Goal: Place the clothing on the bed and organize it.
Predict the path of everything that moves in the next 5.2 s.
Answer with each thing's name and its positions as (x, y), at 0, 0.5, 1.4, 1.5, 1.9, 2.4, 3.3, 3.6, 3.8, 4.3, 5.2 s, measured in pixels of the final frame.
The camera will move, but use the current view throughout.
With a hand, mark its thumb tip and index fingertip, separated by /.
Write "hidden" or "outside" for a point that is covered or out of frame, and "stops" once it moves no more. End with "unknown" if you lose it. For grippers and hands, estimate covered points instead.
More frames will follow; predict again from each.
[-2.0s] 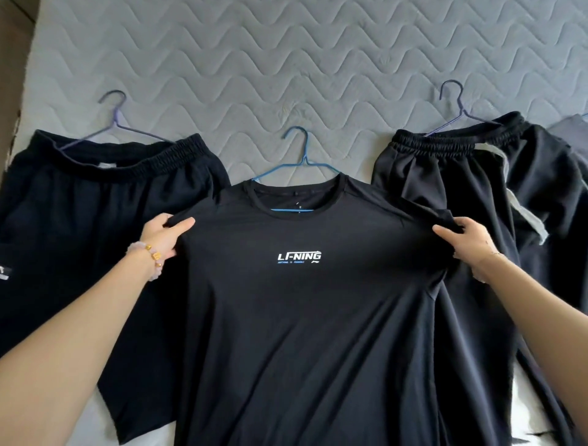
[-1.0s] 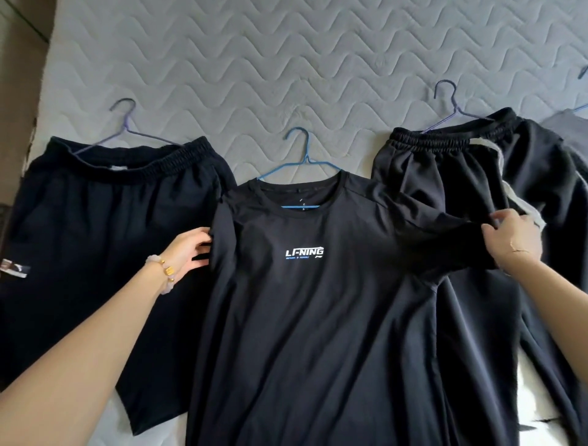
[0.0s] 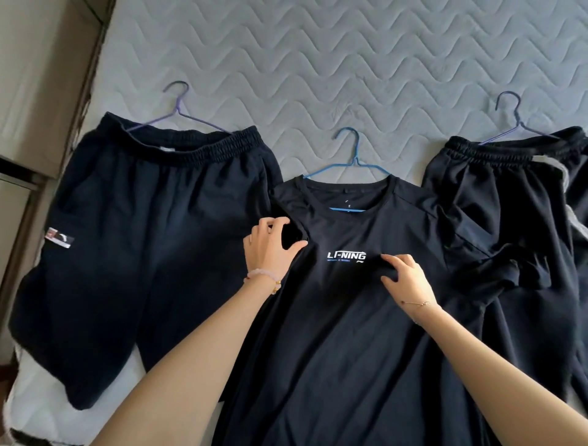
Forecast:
black Li-Ning T-shirt on blue hanger: (351, 317) (343, 314) (343, 314) (341, 316) (345, 322) (324, 318) stops
black drawstring pants on purple hanger: (537, 303) (537, 303) (537, 303) (537, 303) (537, 303) (537, 303) outside outside (587, 319) (580, 321) outside
left hand: (303, 238)/(287, 222) (191, 199)/(198, 206) (183, 263)/(185, 252) (172, 248)/(162, 240) (156, 223)/(144, 237) (266, 307)/(271, 303) (500, 444)/(466, 410) (533, 441)/(514, 406) (506, 436)/(478, 400) (473, 424)/(441, 399) outside
right hand: (383, 275)/(384, 253) (400, 271)/(395, 249) (434, 258)/(438, 225) (435, 257)/(442, 228) (436, 280)/(438, 252) (522, 344)/(521, 314) (587, 429)/(582, 439) outside/(570, 429) outside/(571, 425) outside outside

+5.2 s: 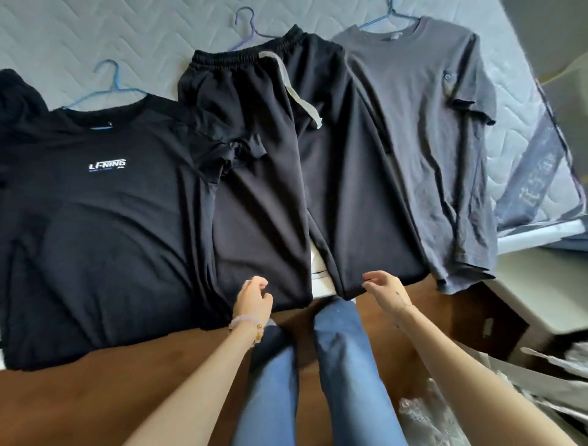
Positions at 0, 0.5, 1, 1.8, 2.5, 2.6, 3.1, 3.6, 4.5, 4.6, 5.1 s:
grey cat-print T-shirt on blue hanger: (424, 143) (430, 143) (427, 139) (434, 147) (439, 141) (432, 140) (419, 145) (434, 152) (427, 156) (428, 156) (443, 149)
left hand: (262, 294)/(264, 283) (366, 270)/(367, 263) (423, 230)/(413, 223) (426, 241)/(423, 244) (437, 232)/(432, 226) (440, 227)/(439, 225) (421, 233)/(414, 229) (425, 238)/(405, 232) (422, 251)/(433, 253) (415, 262)/(423, 264) (460, 238)/(451, 240)
right hand: (364, 288)/(361, 280) (471, 245)/(469, 240) (463, 234)/(468, 232) (530, 234)/(525, 230) (530, 230)/(526, 229) (499, 245)/(486, 239) (472, 235)/(474, 237) (575, 222)/(572, 226) (564, 227)/(562, 229) (562, 227)/(560, 229) (578, 216)/(577, 218)

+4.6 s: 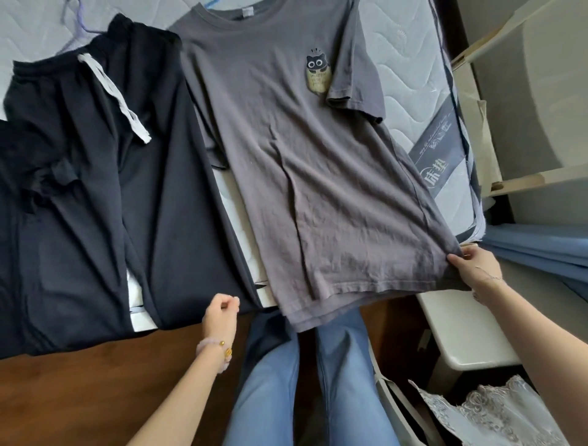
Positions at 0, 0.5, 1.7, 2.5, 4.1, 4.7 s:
grey cat-print T-shirt on blue hanger: (305, 161) (307, 156) (312, 157) (298, 161) (326, 164) (351, 155)
left hand: (237, 300)/(240, 304) (295, 272)/(291, 272) (299, 250)/(305, 255) (230, 276)/(220, 274) (204, 142)/(210, 148) (237, 159)/(241, 161)
right hand: (447, 256)/(449, 256) (465, 243)/(469, 245) (454, 249)/(455, 254) (438, 252)/(437, 259) (417, 109)/(427, 112) (460, 133)/(465, 152)

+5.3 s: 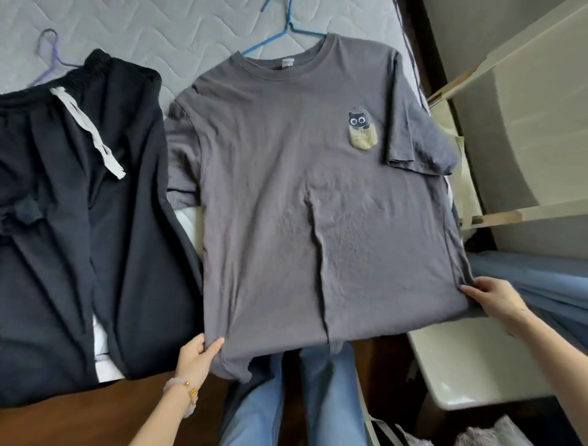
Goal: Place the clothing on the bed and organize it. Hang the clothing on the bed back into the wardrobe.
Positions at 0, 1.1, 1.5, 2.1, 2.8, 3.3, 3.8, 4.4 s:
grey cat-print T-shirt on blue hanger: (317, 198) (287, 221) stops
left hand: (222, 345)/(224, 346) outside unknown
right hand: (462, 290)/(471, 298) outside unknown

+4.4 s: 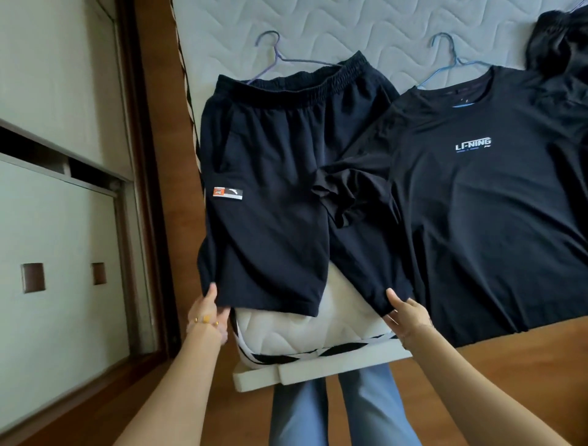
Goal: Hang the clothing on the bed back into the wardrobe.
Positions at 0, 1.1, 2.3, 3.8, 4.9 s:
navy shorts on purple hanger: (299, 189) (297, 216) (298, 208) outside outside
left hand: (213, 281)/(217, 290) (308, 351)/(305, 353) (232, 132)/(215, 134) unknown
right hand: (389, 288)/(396, 294) (367, 313)/(370, 322) (386, 157)/(377, 147) outside outside

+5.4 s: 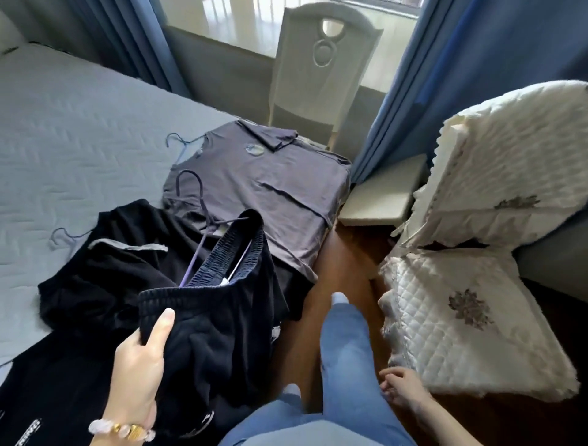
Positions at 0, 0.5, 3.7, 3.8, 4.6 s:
navy shorts on purple hanger: (221, 340) (225, 281) hidden (170, 287) outside
black drawstring pants on purple hanger: (129, 267) (129, 267) (125, 201) (121, 208) outside
left hand: (175, 309)/(184, 317) (161, 284)/(153, 305) unknown
right hand: (395, 389)/(383, 388) (335, 206)/(328, 205) (37, 132)/(40, 151) (24, 127)/(31, 150) outside

